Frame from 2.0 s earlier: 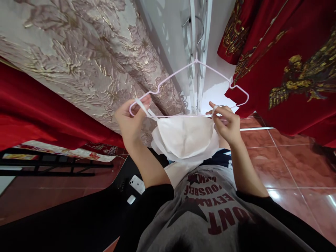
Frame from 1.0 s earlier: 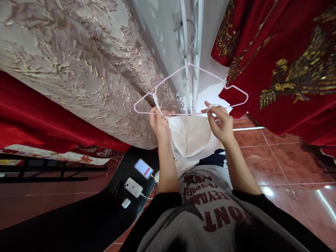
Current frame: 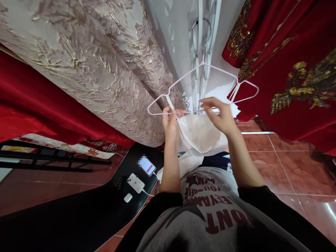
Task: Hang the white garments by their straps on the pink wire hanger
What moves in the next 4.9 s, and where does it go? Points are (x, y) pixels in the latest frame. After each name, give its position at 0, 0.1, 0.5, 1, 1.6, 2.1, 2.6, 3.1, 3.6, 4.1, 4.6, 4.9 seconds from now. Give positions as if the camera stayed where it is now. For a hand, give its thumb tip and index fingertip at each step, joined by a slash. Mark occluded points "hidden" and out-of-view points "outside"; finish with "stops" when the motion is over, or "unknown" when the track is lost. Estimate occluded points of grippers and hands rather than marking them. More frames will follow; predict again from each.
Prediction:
pink wire hanger: (203, 88) (203, 89) (203, 90) (202, 90) (193, 90) (195, 89) (197, 90) (202, 90) stops
white garment with straps: (201, 137) (199, 137) (199, 142) (185, 139) (197, 140) (204, 136) (197, 141) (186, 137) (192, 139) (198, 140) (202, 138) (198, 139)
left hand: (175, 108)/(174, 109) (182, 115)/(176, 111) (169, 127)/(173, 117) (144, 112)/(139, 107) (167, 105)/(170, 111) (168, 105)/(170, 111) (165, 114)/(164, 113) (138, 108)/(132, 104) (166, 98)/(166, 98) (169, 107)/(170, 110) (168, 106)/(169, 110) (172, 108)/(173, 112)
right hand: (206, 110)/(200, 106) (197, 115)/(194, 111) (201, 117)/(196, 117) (200, 120)/(193, 116) (220, 105)/(220, 105) (276, 90)/(278, 81) (210, 114)/(207, 117) (214, 115)/(212, 118) (211, 119)/(211, 123) (220, 118)/(218, 108) (231, 94)/(234, 95) (221, 104)/(221, 96)

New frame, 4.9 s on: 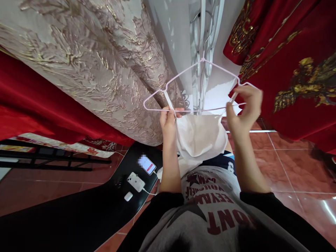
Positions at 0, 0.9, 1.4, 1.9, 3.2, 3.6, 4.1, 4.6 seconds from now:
pink wire hanger: (202, 86) (200, 87) (194, 88) (195, 88) (203, 89) (206, 88) (201, 87) (200, 87)
white garment with straps: (200, 138) (188, 136) (199, 139) (197, 140) (188, 139) (198, 141) (204, 137) (198, 137)
left hand: (173, 106)/(173, 110) (142, 110)/(143, 105) (166, 105)/(172, 112) (166, 105)/(171, 109) (162, 101)/(160, 96) (159, 100)/(155, 101) (156, 109)/(159, 114) (157, 108)/(162, 114)
right hand: (224, 102)/(223, 93) (202, 124)/(198, 114) (232, 102)/(238, 90) (235, 98)/(248, 83) (207, 121)/(209, 116) (207, 122)/(209, 116) (248, 108)/(261, 98) (225, 102)/(237, 82)

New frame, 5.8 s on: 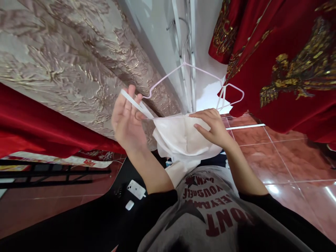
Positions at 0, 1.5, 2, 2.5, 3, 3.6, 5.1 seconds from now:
white garment with straps: (184, 139) (193, 139) (188, 145) (179, 142) (188, 142) (199, 135) (180, 138)
left hand: (123, 106)/(128, 92) (149, 110)/(158, 117) (159, 114)/(163, 114) (142, 108)/(145, 104) (140, 107)/(150, 114) (139, 110)/(149, 118) (132, 113)/(130, 108)
right hand: (194, 126)/(189, 118) (248, 78)/(251, 67) (195, 119)/(187, 117) (198, 118)/(191, 117) (197, 120)/(190, 116) (237, 85)/(237, 83) (206, 110)/(205, 106)

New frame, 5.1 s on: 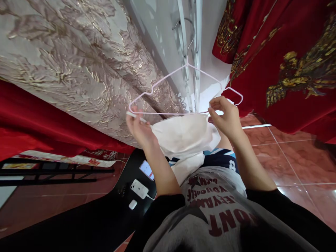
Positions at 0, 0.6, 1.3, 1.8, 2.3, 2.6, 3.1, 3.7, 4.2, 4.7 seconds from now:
pink wire hanger: (187, 90) (187, 89) (192, 90) (197, 88) (196, 90) (193, 91) (193, 90) (198, 88) (193, 89) (190, 90)
white garment with straps: (184, 139) (196, 140) (198, 141) (184, 140) (194, 141) (197, 141) (195, 142) (197, 141) (183, 139) (197, 139)
left hand: (136, 113)/(135, 108) (162, 108)/(167, 113) (171, 113)/(174, 113) (143, 111)/(140, 104) (150, 106)/(156, 111) (151, 111)/(159, 117) (153, 109)/(160, 117) (168, 121)/(170, 128) (135, 119)/(131, 112) (157, 111)/(165, 116)
right hand: (210, 110)/(210, 106) (225, 85)/(222, 82) (203, 115)/(198, 114) (211, 112)/(205, 115) (207, 117)/(200, 115) (239, 106)/(236, 101) (233, 85)/(236, 83) (198, 113)/(196, 114) (195, 120)/(190, 116) (223, 106)/(225, 98)

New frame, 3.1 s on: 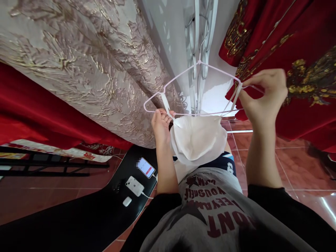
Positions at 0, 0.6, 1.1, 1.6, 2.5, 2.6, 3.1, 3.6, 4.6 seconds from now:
pink wire hanger: (200, 89) (204, 88) (199, 88) (196, 89) (205, 89) (201, 90) (200, 90) (207, 90) (200, 88)
white garment with straps: (197, 141) (200, 141) (185, 138) (200, 139) (208, 142) (200, 142) (187, 140) (198, 141) (200, 139)
left hand: (157, 105)/(163, 114) (172, 119)/(173, 126) (138, 114)/(134, 107) (161, 108)/(168, 113) (165, 107)/(168, 114) (166, 109)/(171, 113) (145, 112)/(143, 111) (165, 106)/(161, 109) (162, 111)/(164, 116)
right hand: (241, 87)/(245, 85) (202, 113)/(199, 113) (199, 120)/(193, 116) (227, 108)/(229, 100) (232, 113)/(230, 104) (207, 119)/(204, 113) (204, 121)/(202, 115) (208, 120)/(204, 115) (245, 79)/(254, 84)

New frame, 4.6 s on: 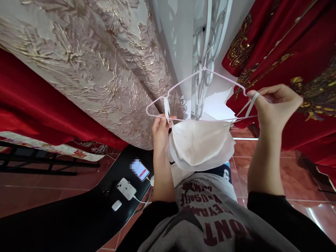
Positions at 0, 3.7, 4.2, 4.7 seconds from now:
white garment with straps: (202, 144) (191, 144) stops
small white earbud: hidden (136, 157) (127, 183) (125, 180)
left hand: (166, 113)/(167, 118) (135, 161)/(131, 159) (139, 182)/(136, 182) (140, 177)/(134, 177)
right hand: (248, 90)/(256, 95) (200, 125)/(196, 118) stops

